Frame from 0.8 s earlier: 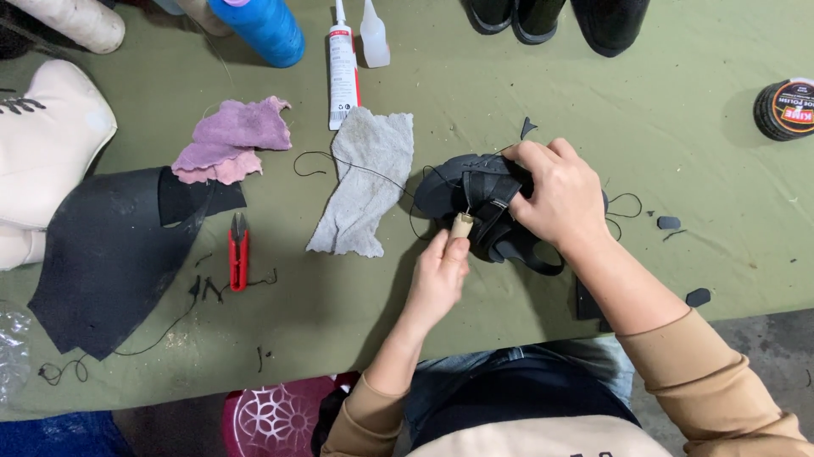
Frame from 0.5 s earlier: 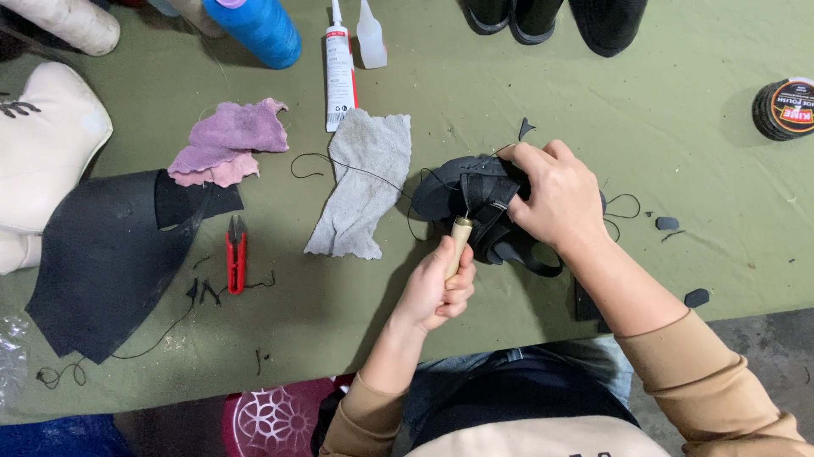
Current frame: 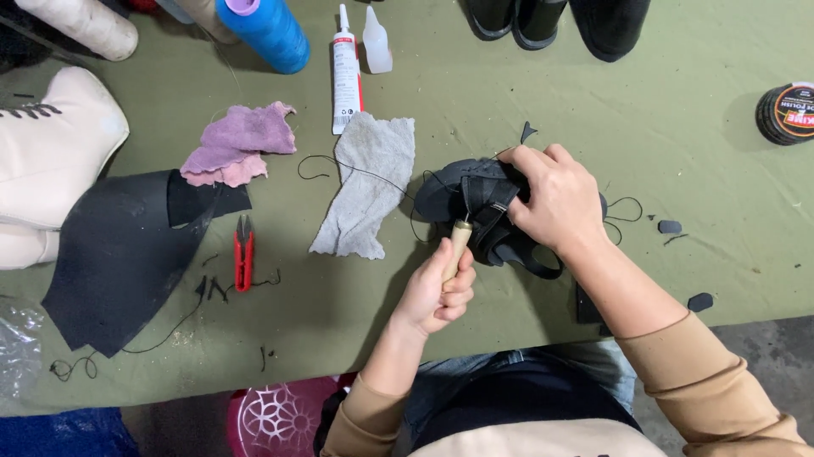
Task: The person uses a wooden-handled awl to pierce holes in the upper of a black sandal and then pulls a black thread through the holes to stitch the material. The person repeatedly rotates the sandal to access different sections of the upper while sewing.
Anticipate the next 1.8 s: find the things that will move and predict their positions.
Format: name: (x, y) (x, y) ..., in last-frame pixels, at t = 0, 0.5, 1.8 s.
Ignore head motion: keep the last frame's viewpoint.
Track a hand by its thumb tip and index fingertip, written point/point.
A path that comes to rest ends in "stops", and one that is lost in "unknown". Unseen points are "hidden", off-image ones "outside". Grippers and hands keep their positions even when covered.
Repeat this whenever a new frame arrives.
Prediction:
left hand: (447, 237)/(463, 263) (462, 246)/(455, 265) (457, 258)/(449, 268)

